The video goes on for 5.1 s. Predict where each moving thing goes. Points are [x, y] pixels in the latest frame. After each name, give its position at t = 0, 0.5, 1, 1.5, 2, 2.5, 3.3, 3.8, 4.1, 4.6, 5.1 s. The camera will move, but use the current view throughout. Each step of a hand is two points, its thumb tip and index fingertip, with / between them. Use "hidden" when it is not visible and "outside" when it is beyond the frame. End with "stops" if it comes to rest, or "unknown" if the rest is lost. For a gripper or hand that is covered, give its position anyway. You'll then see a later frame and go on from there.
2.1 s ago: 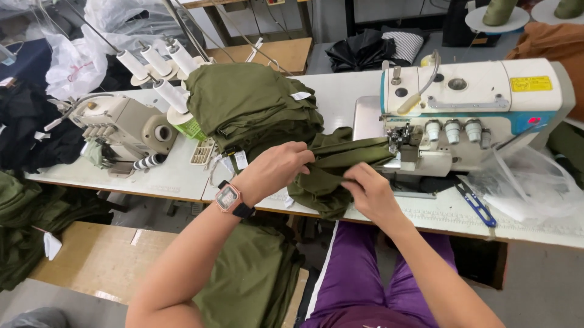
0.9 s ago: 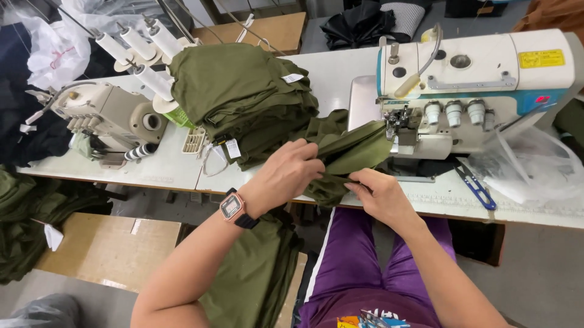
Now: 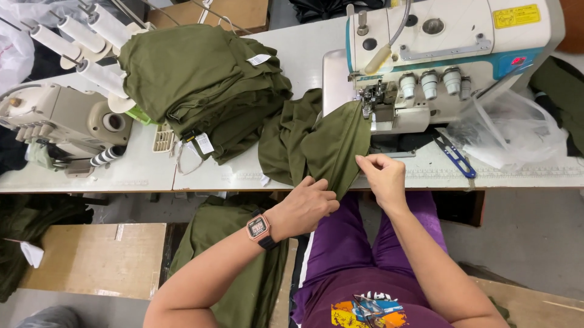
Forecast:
left hand: [329, 212]/[326, 213] [351, 164]/[347, 160] [359, 160]/[356, 157] [352, 196]/[358, 199] [345, 206]/[344, 211] [331, 200]/[334, 201] [339, 204]/[339, 209] [349, 199]/[350, 201] [357, 190]/[360, 195] [360, 177]/[364, 179] [361, 159]/[365, 160]
right hand: [355, 158]/[358, 164] [363, 157]/[366, 135] [366, 157]/[365, 144] [369, 138]/[374, 135] [367, 157]/[373, 152] [350, 153]/[354, 154] [360, 142]/[364, 143] [368, 137]/[375, 136] [367, 145]/[372, 141] [370, 143]/[370, 139] [370, 137]/[372, 133]

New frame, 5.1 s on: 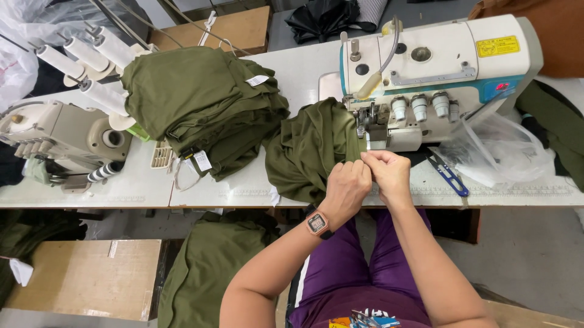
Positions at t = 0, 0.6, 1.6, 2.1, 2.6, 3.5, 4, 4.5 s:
olive green shirt: [310, 150] [307, 142] [308, 142] [311, 141] [312, 139] [307, 139] [299, 140] [295, 146]
blue thread snips: [447, 175] [447, 175] [447, 175] [447, 175] [447, 175] [443, 168] [438, 166] [357, 130]
left hand: [357, 176]/[361, 177] [359, 156]/[352, 155] [365, 152]/[362, 154] [361, 156]/[361, 159] [359, 152]/[360, 149] [358, 143]/[359, 139] [350, 126]/[349, 121] [341, 141]/[340, 140]
right hand: [365, 154]/[367, 151] [366, 167]/[361, 157] [351, 175]/[346, 174] [357, 174]/[350, 178] [366, 177]/[359, 172] [440, 180]/[446, 172] [447, 172]/[445, 171] [359, 143]/[363, 132]

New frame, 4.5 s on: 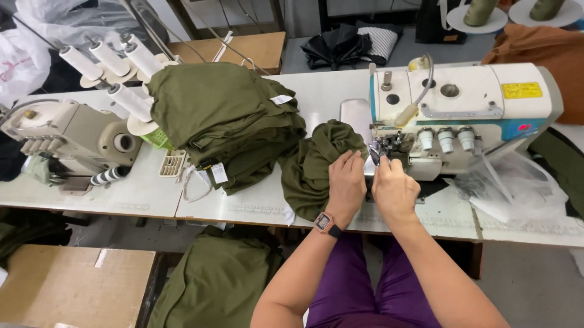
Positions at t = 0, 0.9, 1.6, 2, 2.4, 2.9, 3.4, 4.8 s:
olive green shirt: [316, 167] [311, 202] [304, 200] [304, 169] [308, 167] [309, 162] [321, 171] [313, 183]
blue thread snips: [377, 157] [461, 208] stops
left hand: [362, 166]/[361, 165] [263, 198]/[267, 193] [180, 138]/[175, 125] [311, 219]/[307, 216] [322, 223]/[322, 221] [345, 220]/[332, 210] [309, 188]/[311, 193] [389, 299]/[390, 298]
right hand: [380, 169]/[384, 159] [354, 228]/[359, 195] [351, 132]/[346, 118] [361, 224]/[360, 226] [337, 236]/[334, 229] [346, 218]/[340, 215] [395, 174]/[392, 186] outside

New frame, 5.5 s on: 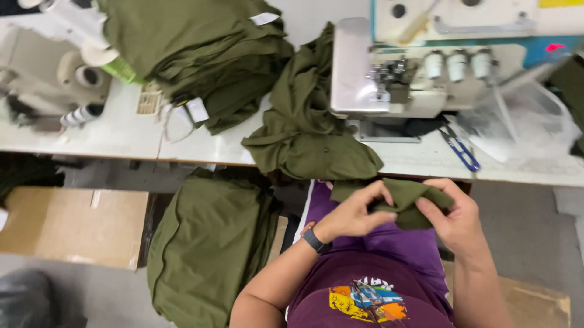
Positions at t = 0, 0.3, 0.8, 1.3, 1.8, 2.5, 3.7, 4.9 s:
olive green shirt: [306, 123] [306, 123] [306, 123] [306, 123] [306, 123] [306, 123] [306, 123] [299, 108]
olive green fabric band: [401, 200] [390, 222] [374, 220] [389, 213] [379, 199] [351, 190] [359, 218] [344, 196]
left hand: [395, 215]/[389, 205] [371, 203]/[368, 186] [343, 181]/[325, 151] [366, 220]/[374, 212] [296, 235]/[318, 219] [330, 185]/[329, 170] [359, 221]/[365, 188] [322, 145]/[321, 145]
right hand: [420, 200]/[421, 189] [405, 204]/[405, 201] [381, 204]/[381, 201] [407, 201]/[405, 194] [448, 165]/[448, 165] [366, 194]/[352, 182] [368, 200]/[356, 191] [331, 147]/[332, 144]

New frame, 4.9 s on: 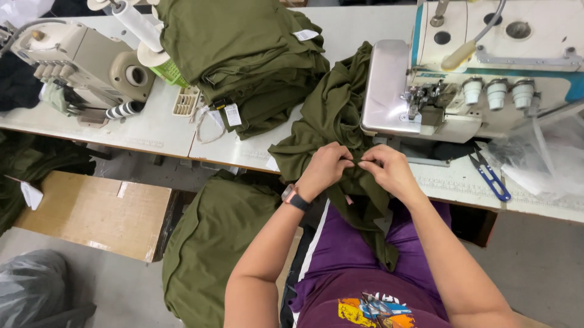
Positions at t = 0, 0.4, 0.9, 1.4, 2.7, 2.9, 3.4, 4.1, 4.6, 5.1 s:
olive green shirt: [330, 123] [329, 121] [331, 122] [327, 123] [335, 93] [336, 88] [340, 83] [335, 81] [332, 83] [333, 89]
olive green fabric band: [370, 214] [368, 211] [373, 214] [369, 217] [390, 169] [391, 165] [390, 160] [385, 158] [382, 161] [383, 165]
left hand: [352, 162]/[350, 161] [349, 171]/[352, 169] [347, 175]/[356, 175] [348, 162]/[346, 161] [394, 121]/[407, 117] [398, 122]/[410, 114] [397, 122]/[408, 118] [393, 122]/[405, 114] [391, 125]/[400, 116] [393, 127]/[404, 120]
right hand: [360, 164]/[361, 161] [372, 170]/[369, 169] [371, 173]/[364, 172] [356, 165]/[357, 161] [418, 132]/[413, 133] [421, 132]/[416, 133] [419, 125]/[418, 128] [417, 131]/[418, 131] [412, 139]/[417, 135] [409, 129]/[408, 127]

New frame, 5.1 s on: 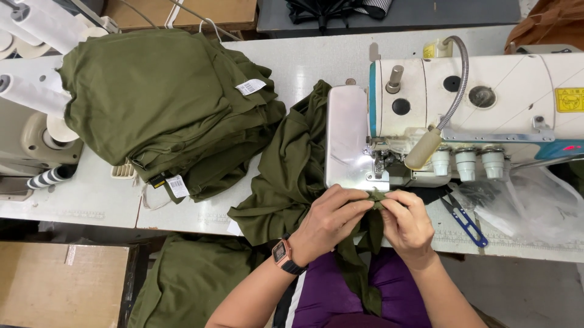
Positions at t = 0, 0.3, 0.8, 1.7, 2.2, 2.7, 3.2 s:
olive green shirt: [287, 173] [287, 175] [286, 176] [290, 196] [292, 203] [293, 183] [299, 184]
olive green fabric band: [358, 251] [357, 255] [355, 256] [363, 295] [350, 308] [353, 268] [354, 275]
left hand: [364, 205]/[375, 202] [363, 208]/[369, 207] [363, 206]/[366, 207] [353, 240]/[359, 238] [332, 230]/[343, 235] [374, 187]/[373, 175] [374, 214]/[375, 212]
right hand: [381, 200]/[380, 199] [379, 202]/[380, 205] [381, 203]/[384, 205] [382, 235]/[383, 237] [359, 239]/[359, 239] [390, 209]/[388, 206] [380, 215]/[380, 214]

